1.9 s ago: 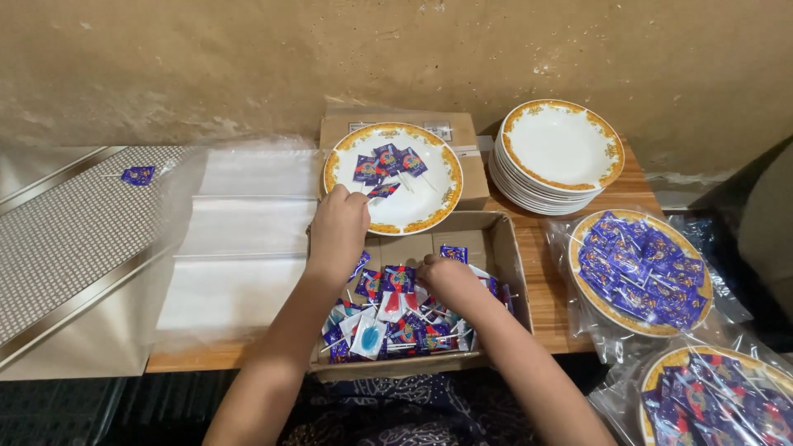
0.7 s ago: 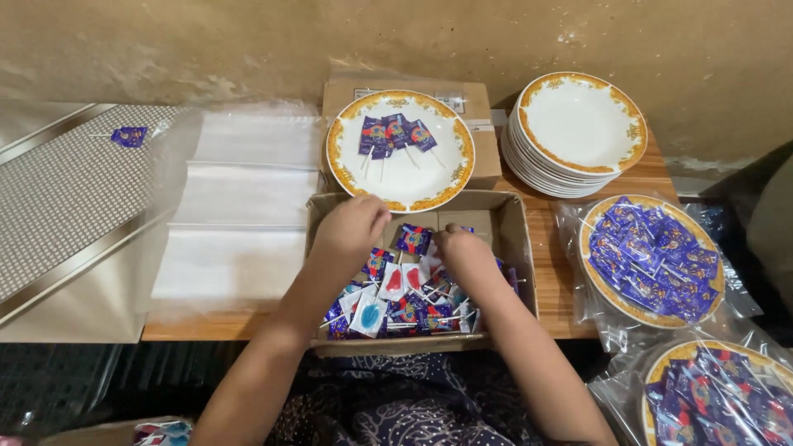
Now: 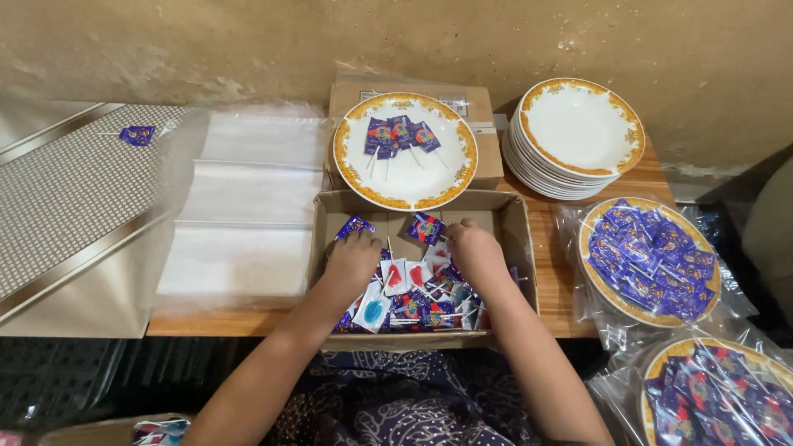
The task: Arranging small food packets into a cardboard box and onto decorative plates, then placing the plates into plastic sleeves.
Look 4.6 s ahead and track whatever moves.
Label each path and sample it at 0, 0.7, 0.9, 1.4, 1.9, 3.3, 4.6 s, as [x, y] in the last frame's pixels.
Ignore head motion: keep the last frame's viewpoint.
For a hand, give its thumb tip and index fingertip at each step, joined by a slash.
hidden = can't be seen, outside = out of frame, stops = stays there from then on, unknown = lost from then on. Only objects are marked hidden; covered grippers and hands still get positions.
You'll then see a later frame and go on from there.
purple and red wrapped lollipop: [425, 228] [423, 230] [416, 233] [414, 211] [413, 161] [419, 132] [419, 132]
purple and red wrapped lollipop: [375, 260] [375, 260] [375, 260] [375, 260] [375, 260] [393, 247] [407, 196]
left hand: [372, 249]/[375, 249] [362, 246]/[372, 230] [362, 273]/[357, 270] [354, 279]/[356, 276] [351, 283]/[353, 265] [363, 261]/[368, 258] [376, 204]/[378, 205]
right hand: [450, 245]/[450, 241] [449, 245]/[448, 242] [444, 247]/[442, 243] [452, 221]/[445, 217] [441, 177]/[441, 175] [465, 258]/[448, 250] [470, 246]/[474, 249]

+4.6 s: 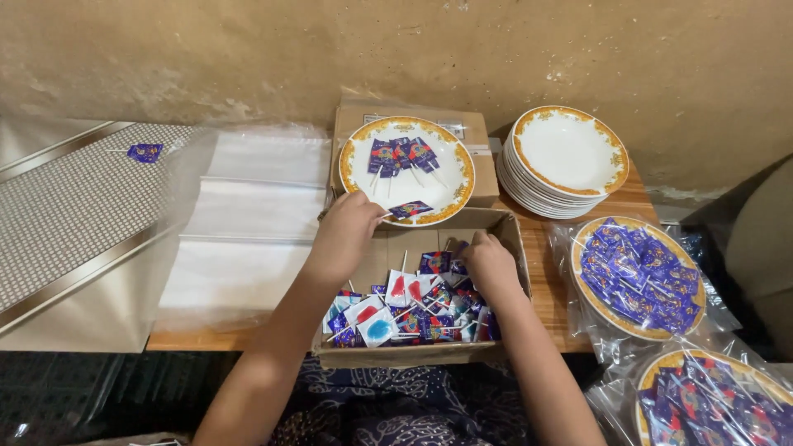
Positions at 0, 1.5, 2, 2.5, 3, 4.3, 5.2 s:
purple and red wrapped lollipop: [410, 211] [387, 152] stops
purple and red wrapped lollipop: [435, 263] [433, 259] [433, 259] [431, 257] [426, 241] [416, 154] [408, 142]
left hand: [381, 218]/[382, 219] [363, 174]/[364, 165] [421, 213]/[418, 212] [392, 339]/[386, 317] [388, 283]/[394, 280] [363, 308]/[367, 303] [375, 297]/[371, 298]
right hand: [468, 260]/[472, 263] [464, 268]/[464, 267] [462, 266]/[462, 265] [463, 267]/[462, 264] [455, 255]/[455, 250] [436, 178]/[438, 175] [457, 281]/[456, 282]

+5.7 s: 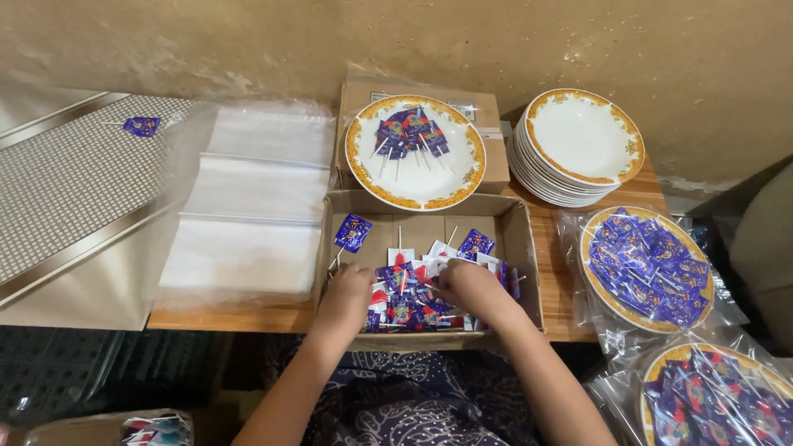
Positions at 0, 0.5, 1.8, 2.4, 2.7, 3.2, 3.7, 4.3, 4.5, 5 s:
purple and red wrapped lollipop: [396, 278] [403, 260] [411, 180] [389, 133] stops
purple and red wrapped lollipop: hidden [435, 273] [431, 268] [434, 268] [431, 265] [436, 246] [437, 251] [439, 249] [435, 249] [427, 245]
left hand: [372, 289]/[372, 289] [372, 275]/[373, 274] [379, 195]/[382, 195] [367, 152]/[368, 150] [379, 160]/[368, 139] [362, 264]/[360, 267] [367, 279]/[362, 275] [364, 258]/[377, 260] [365, 249]/[373, 249] [368, 251]/[377, 244]
right hand: [439, 297]/[441, 293] [457, 276]/[457, 275] [453, 275]/[454, 273] [454, 277]/[455, 274] [456, 276]/[455, 273] [462, 263]/[459, 261] [462, 265]/[460, 262] [459, 263]/[460, 260] [458, 262]/[458, 260] [456, 253]/[454, 249]

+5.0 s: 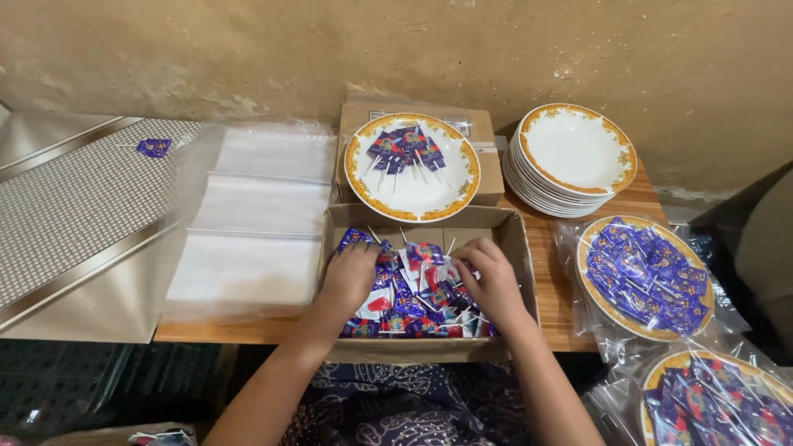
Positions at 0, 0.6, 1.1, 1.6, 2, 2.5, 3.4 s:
purple and red wrapped lollipop: [424, 254] [444, 191] [441, 159] [433, 146] stops
purple and red wrapped lollipop: [384, 256] hidden hidden hidden [367, 250] [364, 243] [403, 206]
left hand: [369, 263]/[377, 255] [366, 245]/[369, 248] [366, 250]/[369, 254] [367, 252]/[371, 253] [351, 247]/[351, 252] [336, 255]/[340, 251] [367, 217]/[371, 216]
right hand: [453, 262]/[451, 258] [474, 199]/[474, 198] [470, 171]/[470, 171] [459, 178]/[457, 172] [425, 276]/[420, 275] [367, 281]/[361, 265] [438, 303]/[438, 299]

